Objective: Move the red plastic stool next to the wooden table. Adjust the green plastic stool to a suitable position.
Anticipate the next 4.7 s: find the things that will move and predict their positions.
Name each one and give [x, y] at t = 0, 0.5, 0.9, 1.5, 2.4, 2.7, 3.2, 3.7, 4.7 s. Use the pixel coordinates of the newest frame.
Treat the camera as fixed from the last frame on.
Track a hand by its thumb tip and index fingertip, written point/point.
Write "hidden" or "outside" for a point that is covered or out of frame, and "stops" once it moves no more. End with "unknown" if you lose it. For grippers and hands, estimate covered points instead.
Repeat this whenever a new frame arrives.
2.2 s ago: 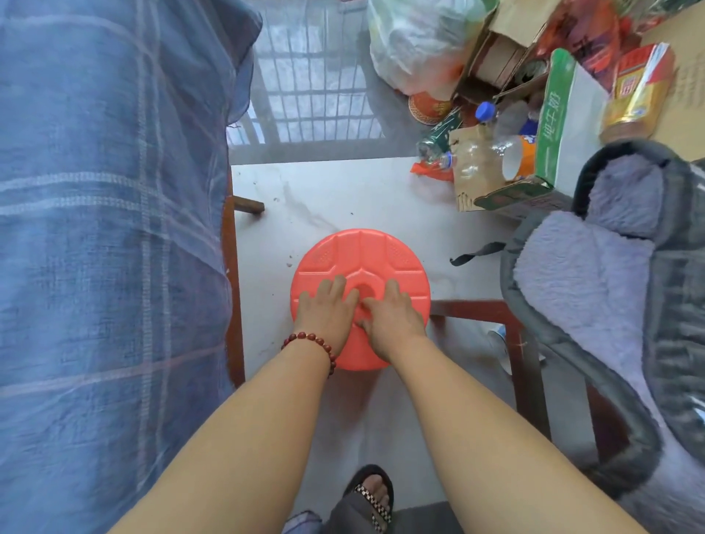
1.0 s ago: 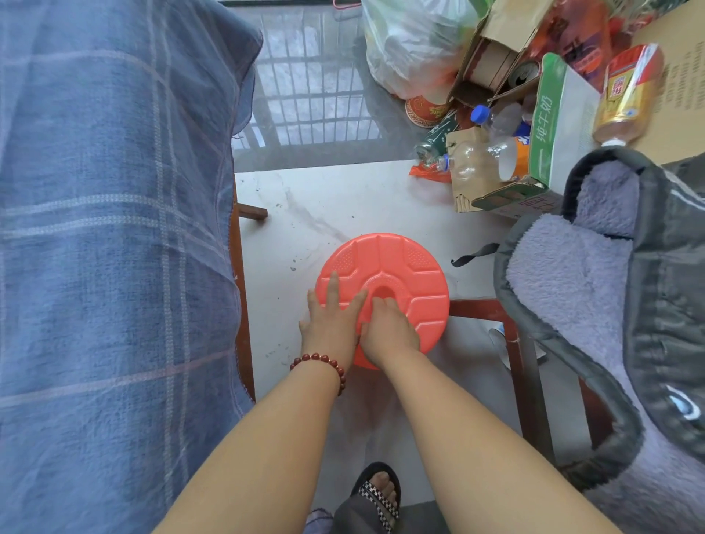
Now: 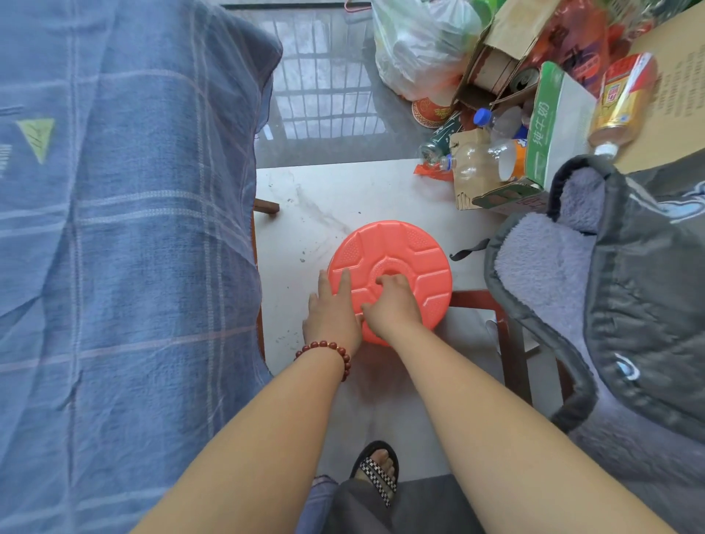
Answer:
left hand: [353, 311]/[342, 264] [343, 319]/[324, 249] [301, 323]/[235, 194] unknown
right hand: [368, 301]/[379, 281] [369, 329]/[361, 295] [358, 324]/[377, 257] unknown

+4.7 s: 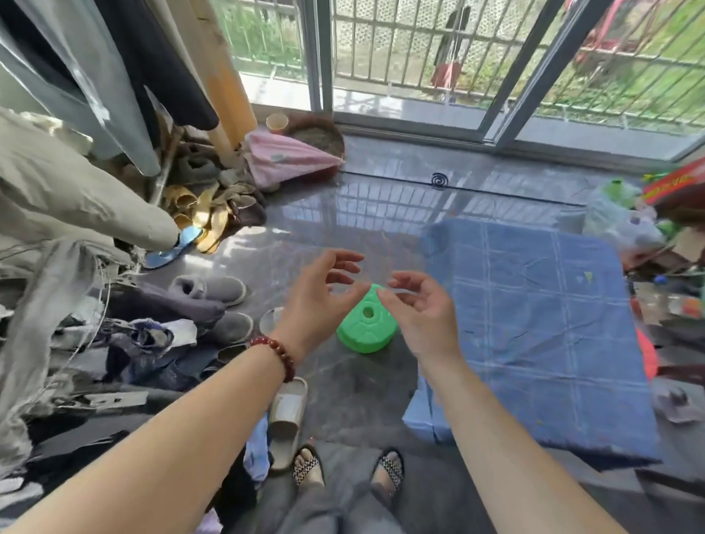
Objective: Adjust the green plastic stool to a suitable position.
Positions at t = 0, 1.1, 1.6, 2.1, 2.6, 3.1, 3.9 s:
left hand: [370, 284]/[364, 260] [366, 327]/[370, 313] [352, 346]/[368, 314] [340, 343]/[358, 316] [342, 335]/[363, 312] [345, 335]/[361, 313] [352, 329]/[347, 307]
right hand: [375, 290]/[390, 278] [368, 329]/[368, 316] [370, 348]/[367, 317] [355, 350]/[360, 319] [360, 349]/[366, 314] [361, 332]/[366, 313] [361, 326]/[373, 311]

